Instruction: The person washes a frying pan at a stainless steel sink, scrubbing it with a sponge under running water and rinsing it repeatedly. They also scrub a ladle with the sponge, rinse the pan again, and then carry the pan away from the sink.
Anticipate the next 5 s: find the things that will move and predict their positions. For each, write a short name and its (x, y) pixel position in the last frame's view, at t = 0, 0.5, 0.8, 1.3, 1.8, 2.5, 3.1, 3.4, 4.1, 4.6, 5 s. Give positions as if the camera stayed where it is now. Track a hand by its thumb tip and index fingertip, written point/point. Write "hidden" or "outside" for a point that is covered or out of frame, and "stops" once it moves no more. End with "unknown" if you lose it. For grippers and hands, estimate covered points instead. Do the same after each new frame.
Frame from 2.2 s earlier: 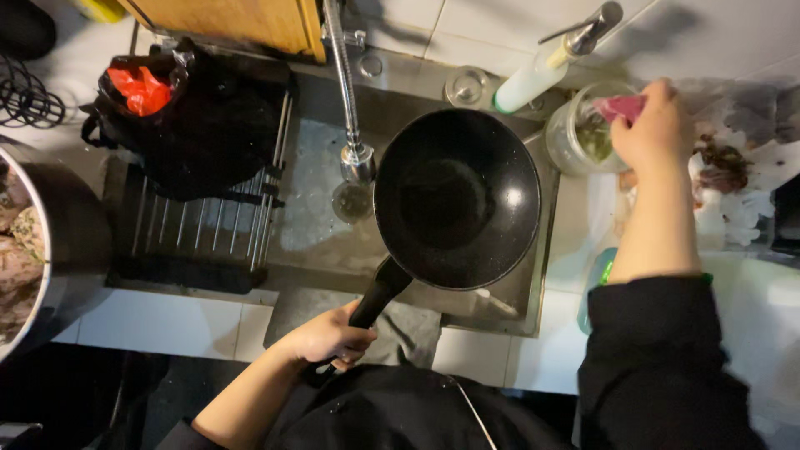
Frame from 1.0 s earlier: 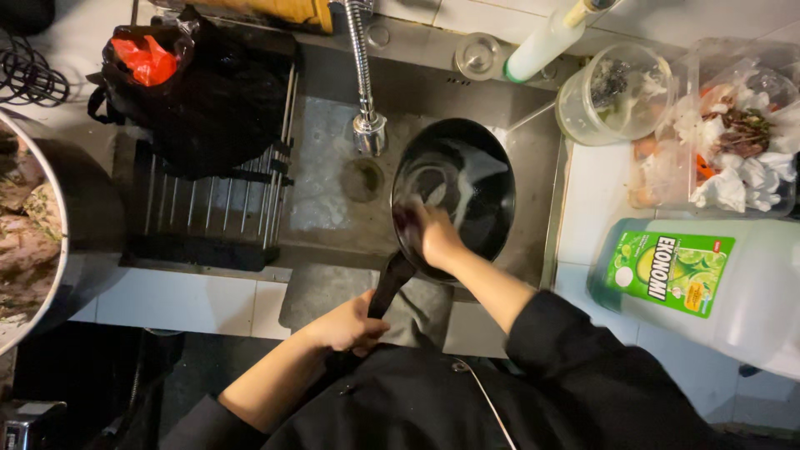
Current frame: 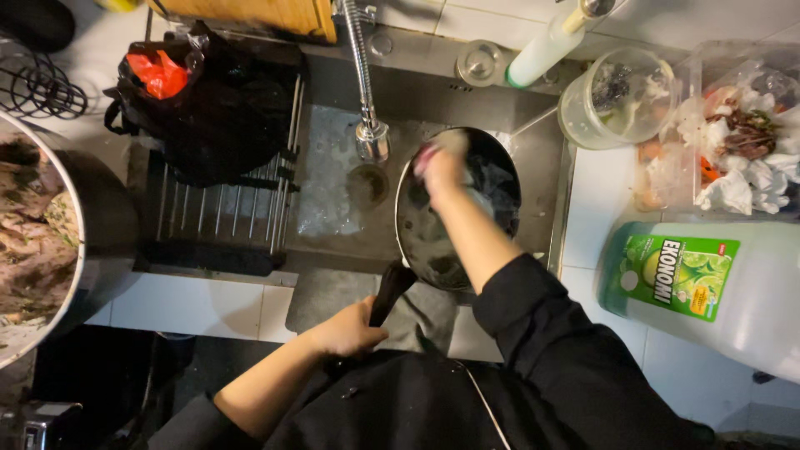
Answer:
black frying pan: (456, 210) (454, 207) (444, 190) (441, 185) (424, 194) (390, 178) (387, 176) (383, 180) stops
pink sponge: (436, 150) (421, 163) (488, 202) (461, 203) (566, 97) (608, 114) stops
chrome flexible faucet sprayer: (371, 138) (371, 138) (371, 138) (371, 138) (371, 138) (371, 138) (371, 138) (371, 138) (355, 145) (368, 150) (369, 150)
chrome tap handle: (368, 14) (368, 14) (368, 14) (368, 14) (368, 14) (382, 19) stops
left hand: (385, 333)/(380, 318) (381, 334)/(385, 306) (389, 313)/(391, 289) (388, 309)/(388, 288) (370, 312)/(369, 292) (352, 307)/(349, 290) (346, 297)/(338, 285) (350, 293)/(340, 289) (370, 265)/(355, 268) (371, 263)/(354, 267) (379, 264)/(365, 269)
right hand: (419, 165)/(415, 167) (431, 168)/(439, 146) (478, 229)/(478, 204) (461, 192)/(463, 194) (572, 114)/(581, 122) outside/(381, 4) (390, 22)/(393, 3) (378, 172)/(378, 174) (370, 125)/(362, 118) (376, 133)/(372, 125) (380, 132)/(380, 128)

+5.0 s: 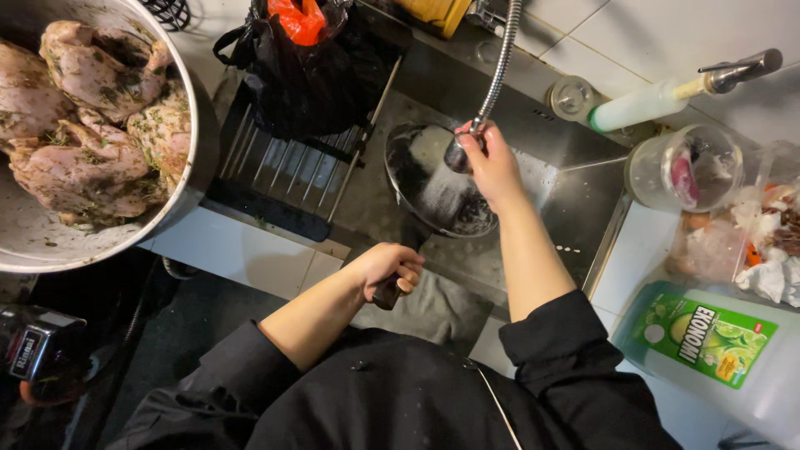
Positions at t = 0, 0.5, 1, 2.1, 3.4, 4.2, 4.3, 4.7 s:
black frying pan: (441, 183) (438, 177) (445, 179) (433, 169) (460, 203) (446, 173) (443, 169) (447, 187)
chrome flexible faucet sprayer: (464, 150) (464, 148) (466, 149) (527, 138) (477, 144) (484, 154) (475, 152) (530, 136)
left hand: (419, 258)/(405, 260) (402, 271)/(394, 267) (397, 270)/(389, 246) (381, 260)/(366, 241) (401, 285)/(385, 284) (412, 269)/(401, 263) (412, 265)/(403, 264) (390, 281)/(383, 260)
right hand: (463, 134)/(464, 130) (463, 135)/(467, 122) (465, 133)/(469, 125) (522, 128)/(526, 118) (465, 157)/(471, 124) (472, 157)/(481, 132) (467, 156)/(475, 132) (517, 141)/(531, 112)

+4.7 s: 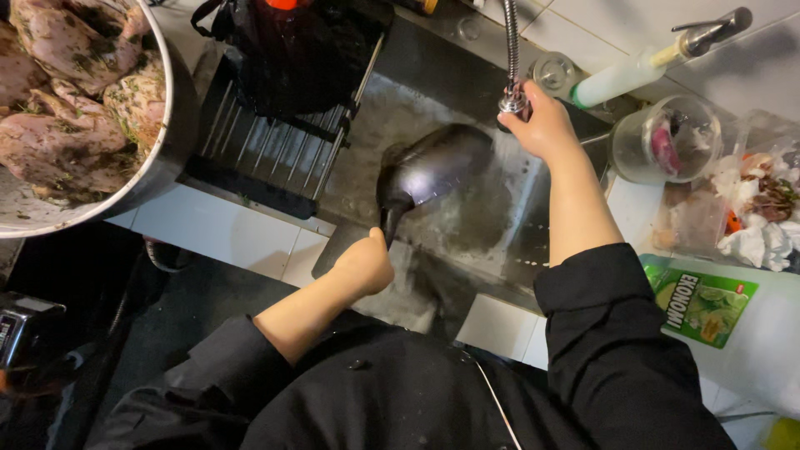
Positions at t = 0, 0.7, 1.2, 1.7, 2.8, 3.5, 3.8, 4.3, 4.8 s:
black frying pan: (434, 169) (442, 207) (430, 161) (456, 154) (492, 204) (503, 191) (495, 187) (477, 172) (511, 210)
chrome flexible faucet sprayer: (512, 108) (491, 104) (481, 114) (481, 114) (481, 114) (489, 98) (508, 44) (495, 101) (495, 101)
chrome tap handle: outside outside outside outside outside outside outside (452, 4) outside
left hand: (379, 264)/(371, 243) (379, 268)/(376, 236) (367, 254)/(362, 248) (427, 240)/(412, 240) (444, 72)/(432, 45) (477, 134)/(470, 105) (485, 74)/(490, 40) (449, 25)/(450, 14) (449, 4)/(438, 2)
right hand: (501, 118)/(514, 90) (468, 109)/(484, 75) (440, 122)/(431, 122) (417, 147)/(405, 149) (500, 306)/(506, 293) (503, 301)/(512, 293) (495, 300)/(502, 289) (493, 280)/(491, 291) (510, 324)/(520, 305)

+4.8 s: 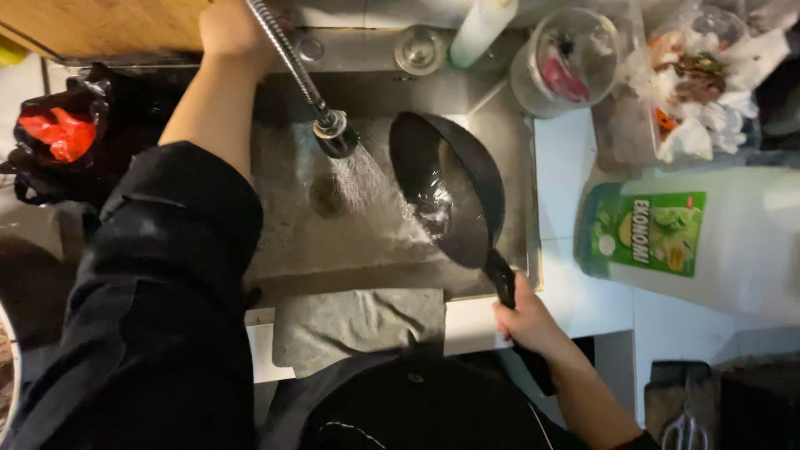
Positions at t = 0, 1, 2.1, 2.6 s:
black frying pan: (448, 191) (509, 143) outside outside
chrome tap handle: (265, 21) (291, 4) hidden hidden
left hand: (278, 24)/(268, 27) (257, 264)/(267, 255) (434, 336)/(429, 335) outside
right hand: (494, 306)/(499, 280) (478, 285)/(475, 294) outside outside

